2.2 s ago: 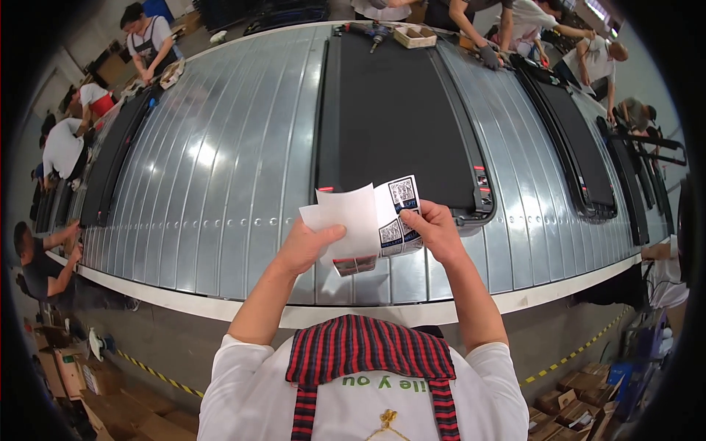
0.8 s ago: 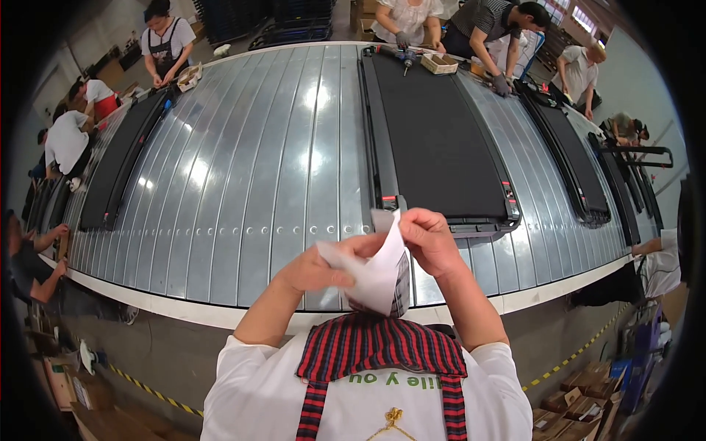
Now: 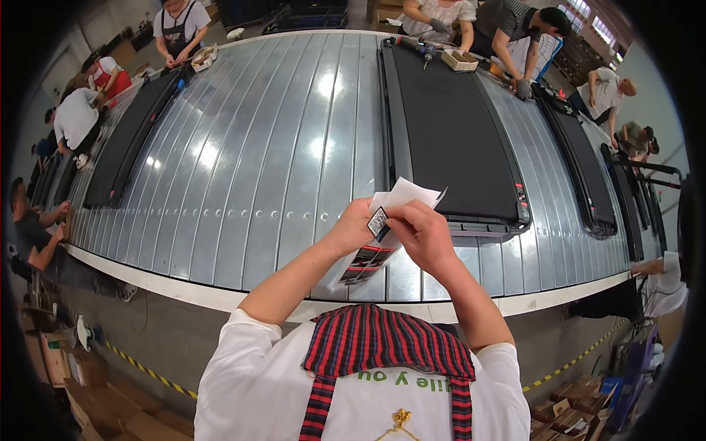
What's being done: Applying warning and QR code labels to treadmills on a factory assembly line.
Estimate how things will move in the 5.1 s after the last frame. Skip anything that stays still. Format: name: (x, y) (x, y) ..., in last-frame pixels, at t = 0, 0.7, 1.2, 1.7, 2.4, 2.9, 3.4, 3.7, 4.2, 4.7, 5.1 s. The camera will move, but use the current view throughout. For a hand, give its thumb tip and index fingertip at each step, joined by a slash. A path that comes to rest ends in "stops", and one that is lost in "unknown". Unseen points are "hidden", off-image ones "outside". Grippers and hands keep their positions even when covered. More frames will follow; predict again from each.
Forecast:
white sheets of warning and QR labels: (386, 229) (317, 260) (340, 234) (350, 226) (354, 218) (361, 214) (360, 215) (361, 215) (317, 247) (251, 304) (183, 381)
blue and white QR code label: (378, 223) (417, 179) (405, 172) (405, 174) (404, 174) (405, 174) (405, 177) (407, 174) (405, 177) stops
left hand: (394, 222)/(401, 213) (336, 229)/(337, 227) (360, 224)/(363, 221) (372, 217)/(374, 215) (376, 207)/(377, 207) (389, 205)/(389, 205) (386, 204)/(387, 205) (386, 205)/(386, 205) (353, 276)/(353, 273) (283, 329)/(279, 327) (216, 378)/(216, 377)
right hand: (393, 223)/(394, 217) (426, 186)/(426, 190) (409, 181)/(410, 185) (408, 184)/(409, 188) (411, 184)/(411, 188) (409, 185)/(410, 188) (409, 187)/(409, 189) (405, 186)/(410, 183) (395, 187)/(400, 177) (248, 298)/(263, 296) (180, 366)/(192, 358)

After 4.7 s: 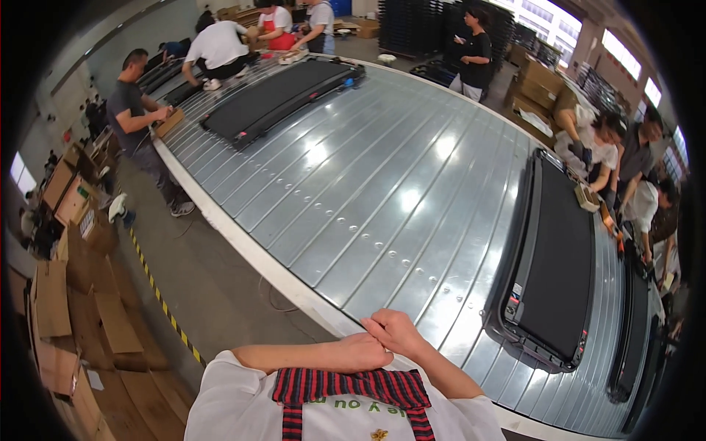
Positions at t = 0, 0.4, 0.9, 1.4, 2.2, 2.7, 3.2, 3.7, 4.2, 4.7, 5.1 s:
white sheets of warning and QR labels: (359, 327) (226, 345) (185, 330) (186, 250) (168, 172) (180, 157) (195, 142) stops
red and black warning label: hidden hidden hidden hidden (168, 176) (180, 160) (190, 147) (193, 141) (198, 140) (190, 142) (193, 144)
blue and white QR code label: hidden hidden hidden hidden (180, 160) (193, 145) (210, 132) (213, 133) (215, 131) (206, 137) (209, 135)
left hand: (376, 363)/(372, 359) (272, 366)/(270, 364) (214, 339)/(213, 336) (180, 255)/(179, 254) (156, 164)/(162, 163) (173, 154)/(179, 156) (185, 138)/(191, 138) (192, 131)/(198, 132) (197, 128)/(201, 128) (193, 131)/(200, 130) (192, 130)/(196, 131)
right hand: (364, 324)/(375, 328) (241, 335)/(257, 335) (192, 314)/(207, 316) (172, 227)/(176, 236) (175, 174)/(178, 173) (186, 156)/(190, 156) (207, 144)/(210, 144) (205, 146)/(211, 146) (209, 151)/(215, 149) (198, 152)/(203, 150) (203, 153)/(210, 151)

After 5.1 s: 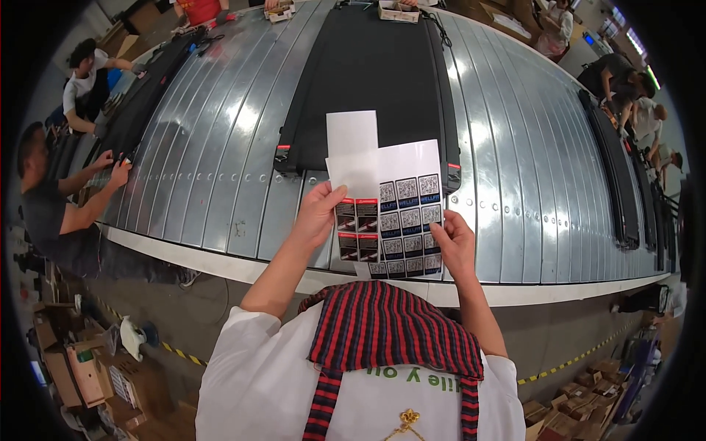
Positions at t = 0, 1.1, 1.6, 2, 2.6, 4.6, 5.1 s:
white sheets of warning and QR labels: (384, 204) (358, 188) (355, 191) (339, 195) (322, 192) (394, 232) (431, 238)
red and black warning label: (367, 215) (373, 212) (366, 222) hidden hidden (446, 181) (465, 190)
left hand: (342, 188)/(347, 184) (372, 195)/(373, 197) (368, 205)/(366, 208) (359, 209)/(358, 217) (344, 208)/(344, 216) (381, 235)/(386, 218) (408, 248)/(411, 242)
right hand: (432, 227)/(436, 215) (377, 214)/(383, 209) (367, 222)/(372, 215) (359, 223)/(363, 218) (351, 218)/(350, 220) (438, 227)/(447, 191) (465, 239)/(472, 200)

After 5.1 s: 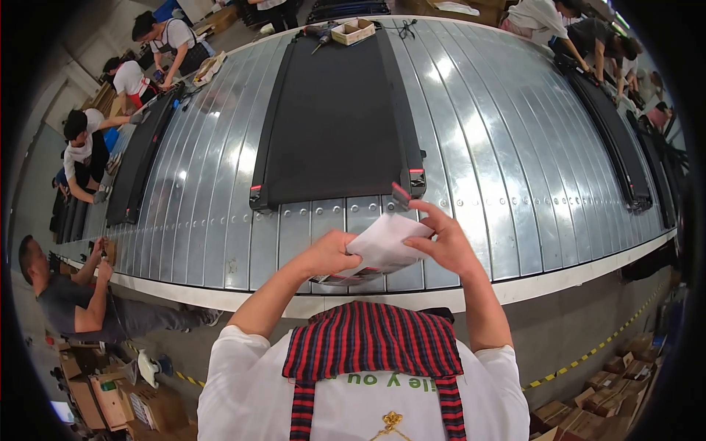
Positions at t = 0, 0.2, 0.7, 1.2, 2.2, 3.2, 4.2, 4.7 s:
white sheets of warning and QR labels: (377, 249) (379, 247) (378, 236) (374, 201) (377, 204) (378, 201) (325, 239) (224, 231)
red and black warning label: (400, 195) (399, 191) (430, 160) (416, 158) (417, 158) (417, 156) (408, 148) (403, 144)
black U-shaped treadmill handlebar: hidden hidden hidden hidden (347, 80) (347, 80) (340, 152) (339, 203)
left hand: (360, 262)/(364, 255) (372, 255)/(374, 250) (377, 225)/(369, 227) (386, 189)/(390, 189) (393, 184)/(394, 185) (393, 184)/(397, 183) (311, 234)/(314, 231) (202, 234)/(211, 228)
right hand: (409, 245)/(412, 204) (404, 236)/(407, 203) (436, 166)/(436, 168) (422, 160)/(423, 163) (422, 161)/(423, 164) (423, 160)/(425, 163) (387, 154)/(391, 144) (328, 219)/(327, 198)

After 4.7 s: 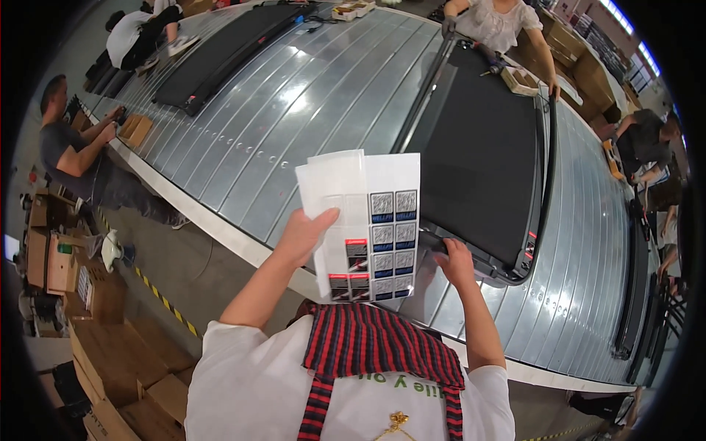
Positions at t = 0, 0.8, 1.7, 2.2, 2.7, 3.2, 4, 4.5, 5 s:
white sheets of warning and QR labels: (362, 226) (344, 195) (322, 187) (312, 184) (316, 173) (345, 199) (325, 193) (353, 231) (331, 239)
blue and white QR code label: (406, 205) hidden hidden hidden (359, 190) (315, 190) (431, 184) (437, 198) (413, 189)
left hand: (335, 215)/(340, 207) (321, 171)/(331, 171) (315, 187)/(327, 179) (305, 177)/(320, 169) (302, 168)/(305, 151) (336, 197)/(344, 196) (304, 170)/(316, 170) (336, 207)/(344, 200) (340, 222)/(343, 220)
right hand: (436, 256)/(446, 238) (394, 202)/(402, 193) (321, 200)/(327, 188) (339, 192)/(338, 192) (369, 195)/(365, 198) (337, 199)/(337, 190) (379, 219)/(428, 196) (418, 225)/(437, 211) (422, 192)/(421, 196)

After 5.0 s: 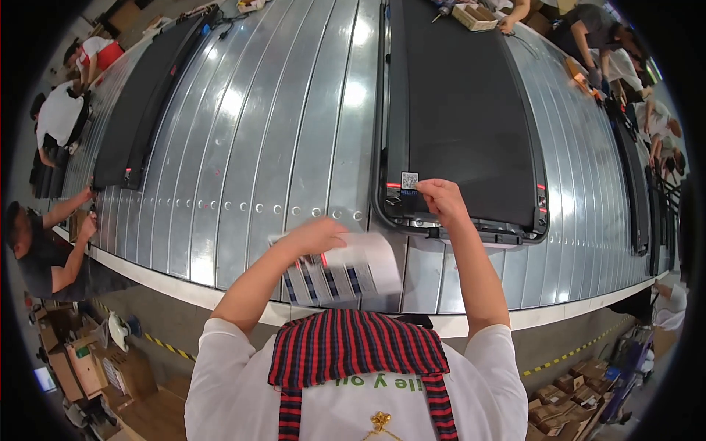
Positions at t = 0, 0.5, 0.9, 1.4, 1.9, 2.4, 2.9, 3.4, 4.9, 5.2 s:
white sheets of warning and QR labels: (340, 268) (344, 226) (348, 221) (351, 219) (349, 217) (348, 215) (349, 213) (344, 210) (351, 206) (326, 249)
blue and white QR code label: (409, 183) (395, 169) (396, 170) (395, 170) (396, 169) (396, 168) stops
left hand: (342, 248)/(344, 242) (355, 214)/(360, 214) (360, 211)/(365, 210) (365, 209)/(370, 208) (361, 208)/(367, 207) (361, 205)/(366, 206) (364, 203)/(367, 203) (359, 200)/(364, 199) (370, 194)/(373, 195) (310, 235)/(320, 236)
right hand: (420, 184)/(419, 188) (405, 174)/(407, 178) (407, 175)/(408, 178) (406, 175)/(407, 178) (406, 174)/(408, 177) (407, 173)/(409, 177) (406, 173)/(409, 176) (409, 171)/(411, 175) (407, 173)/(414, 175) (399, 182)/(400, 173)

